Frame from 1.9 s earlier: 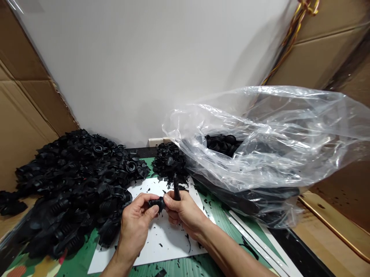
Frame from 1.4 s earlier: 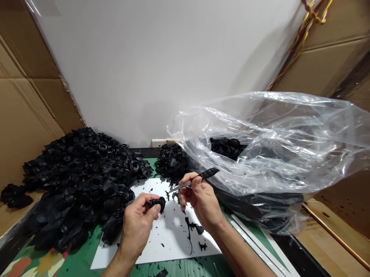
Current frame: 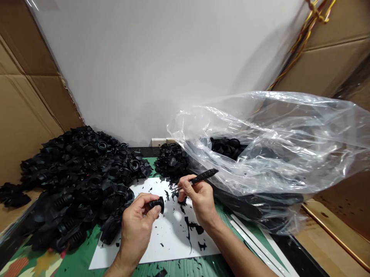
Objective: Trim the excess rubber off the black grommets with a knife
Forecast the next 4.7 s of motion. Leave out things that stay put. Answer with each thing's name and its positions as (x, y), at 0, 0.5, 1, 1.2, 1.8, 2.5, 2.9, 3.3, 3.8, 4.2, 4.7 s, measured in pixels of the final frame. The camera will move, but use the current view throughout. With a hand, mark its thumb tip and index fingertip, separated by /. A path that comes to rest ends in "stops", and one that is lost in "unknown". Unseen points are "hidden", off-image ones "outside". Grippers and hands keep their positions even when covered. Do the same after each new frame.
black-handled trimming knife: (197, 179) (177, 189) (181, 191) (180, 191) (179, 194) (181, 192) (180, 192) (192, 184) (187, 192) (187, 193) (201, 188)
left hand: (159, 206)/(159, 200) (158, 205)/(158, 198) (159, 203)/(155, 194) (162, 204)/(156, 192) (156, 194)/(153, 189) (164, 206)/(159, 194) (162, 205)/(158, 198) (161, 204)/(156, 199) (161, 205)/(158, 201) (162, 206)/(159, 203) (165, 210)/(162, 207)
right hand: (182, 179)/(182, 185) (162, 199)/(166, 203) (164, 199)/(168, 204) (162, 197)/(167, 203) (161, 200)/(165, 205) (165, 197)/(170, 203) (163, 197)/(170, 204) (181, 182)/(172, 186) (169, 198)/(171, 197) (167, 200)/(169, 201) (181, 185)/(181, 189)

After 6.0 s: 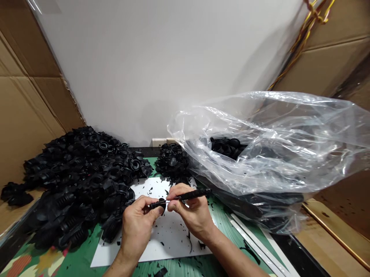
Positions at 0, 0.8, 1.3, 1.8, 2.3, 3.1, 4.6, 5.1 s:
black-handled trimming knife: (188, 195) (195, 185) (178, 192) (179, 192) (176, 193) (192, 182) (216, 179) (211, 171)
black ribbed rubber grommet: (158, 205) (158, 205) (156, 202) (157, 200) (156, 202) (151, 198) (181, 161) hidden
left hand: (163, 207)/(160, 206) (161, 205)/(160, 206) (161, 205)/(158, 197) (161, 200)/(156, 194) (160, 201)/(157, 197) (153, 193)/(153, 200) (151, 193)/(157, 200) (156, 200)/(159, 196)
right hand: (167, 200)/(169, 201) (178, 188)/(178, 191) (170, 189)/(172, 199) (162, 199)/(166, 205) (159, 200)/(164, 206) (175, 183)/(179, 193) (198, 160)/(196, 161) (196, 163)/(190, 164)

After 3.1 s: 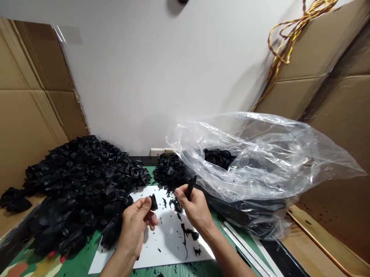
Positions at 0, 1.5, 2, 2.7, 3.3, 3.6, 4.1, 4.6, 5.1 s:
black-handled trimming knife: (190, 189) (211, 185) (206, 177) (205, 182) (203, 189) (192, 197) (187, 197) (196, 186) (176, 196)
black ribbed rubber grommet: (153, 203) (181, 169) hidden hidden hidden hidden hidden hidden hidden
black ribbed rubber grommet: hidden hidden hidden (145, 177) (164, 198) (161, 196) (161, 198) (163, 204) (161, 200)
left hand: (155, 199)/(154, 206) (153, 198)/(157, 207) (156, 206)/(160, 202) (148, 174)/(150, 167) (165, 206)/(161, 194) (160, 204)/(156, 195) (162, 207)/(157, 199) (163, 206)/(156, 201) (161, 202)/(154, 199)
right hand: (175, 190)/(178, 200) (195, 168)/(193, 169) (193, 171)/(188, 172) (196, 176)/(185, 180) (191, 184)/(182, 185) (175, 197)/(171, 193) (168, 200)/(168, 201) (182, 185)/(181, 190) (167, 198)/(168, 202)

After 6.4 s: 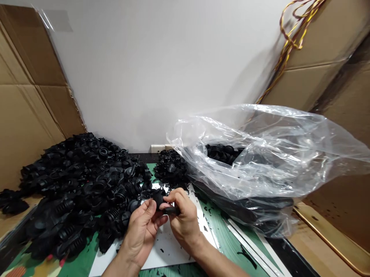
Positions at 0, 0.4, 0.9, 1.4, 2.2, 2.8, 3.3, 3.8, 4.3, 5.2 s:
black-handled trimming knife: (169, 210) (177, 198) (190, 186) (172, 206) (170, 206) (199, 181) (176, 202) (176, 205) (197, 180) (202, 187)
black ribbed rubber grommet: (157, 201) (160, 204) (161, 206) (159, 210) (159, 204) (172, 220) (157, 202) (161, 205) (180, 245) (151, 203)
curved black rubber strip: hidden hidden hidden hidden hidden hidden (168, 213) (167, 225) stops
left hand: (159, 202)/(156, 202) (165, 204)/(160, 202) (164, 204)/(160, 201) (165, 215)/(162, 196) (165, 202)/(159, 198) (176, 218)/(171, 212) (157, 197)/(155, 193) (164, 203)/(160, 199) (175, 222)/(173, 223) (147, 190)/(155, 199)
right hand: (168, 201)/(166, 206) (168, 199)/(171, 206) (182, 186)/(184, 193) (165, 208)/(161, 200) (163, 203)/(161, 203) (186, 178)/(186, 185) (167, 199)/(163, 196) (171, 203)/(169, 208) (191, 183)/(188, 187) (195, 180)/(191, 185)

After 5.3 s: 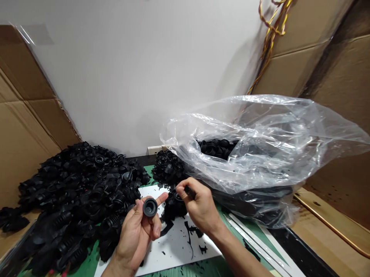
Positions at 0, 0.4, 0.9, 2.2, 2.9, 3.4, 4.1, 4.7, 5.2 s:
black-handled trimming knife: (190, 193) (167, 209) (205, 178) (187, 186) (172, 199) (180, 192) (175, 196) (173, 197) (182, 190)
black ribbed rubber grommet: (150, 208) (158, 210) (154, 212) (155, 210) (160, 214) (155, 209) (160, 213) (162, 213) (159, 211)
left hand: (144, 195)/(153, 204) (155, 203)/(160, 204) (150, 198)/(159, 212) (153, 200)/(156, 211) (158, 202)/(161, 206) (153, 199)/(159, 205) (158, 202)/(162, 205) (159, 202)/(164, 209) (158, 202)/(164, 209)
right hand: (179, 188)/(178, 195) (169, 212)/(161, 216) (192, 176)/(193, 184) (179, 190)/(179, 195) (168, 211)/(166, 209) (171, 202)/(170, 199) (167, 209)/(166, 209) (167, 207)/(167, 209) (174, 201)/(171, 199)

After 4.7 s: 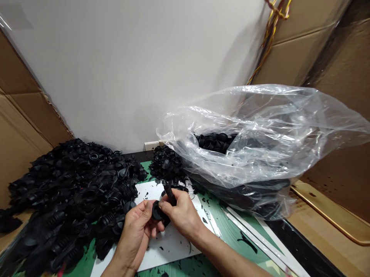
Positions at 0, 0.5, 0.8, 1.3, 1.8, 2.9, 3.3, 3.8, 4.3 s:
black-handled trimming knife: (169, 194) (179, 186) (179, 188) (174, 194) (163, 204) (188, 185) (190, 184) (184, 187) (185, 184)
black ribbed rubber grommet: (158, 211) (155, 209) (155, 208) (154, 209) (158, 211) (153, 207) (154, 206) (153, 206) (151, 207)
left hand: (154, 200)/(161, 206) (154, 199)/(160, 206) (152, 199)/(157, 207) (152, 200)/(158, 200) (159, 205)/(160, 206) (153, 199)/(157, 198) stops
right hand: (163, 204)/(163, 206) (170, 198)/(167, 196) (167, 193)/(167, 197) (166, 197)/(166, 204) (170, 208)/(164, 209) (177, 176)/(174, 189) (185, 174)/(175, 186) (168, 185)/(173, 187) (176, 176)/(174, 186)

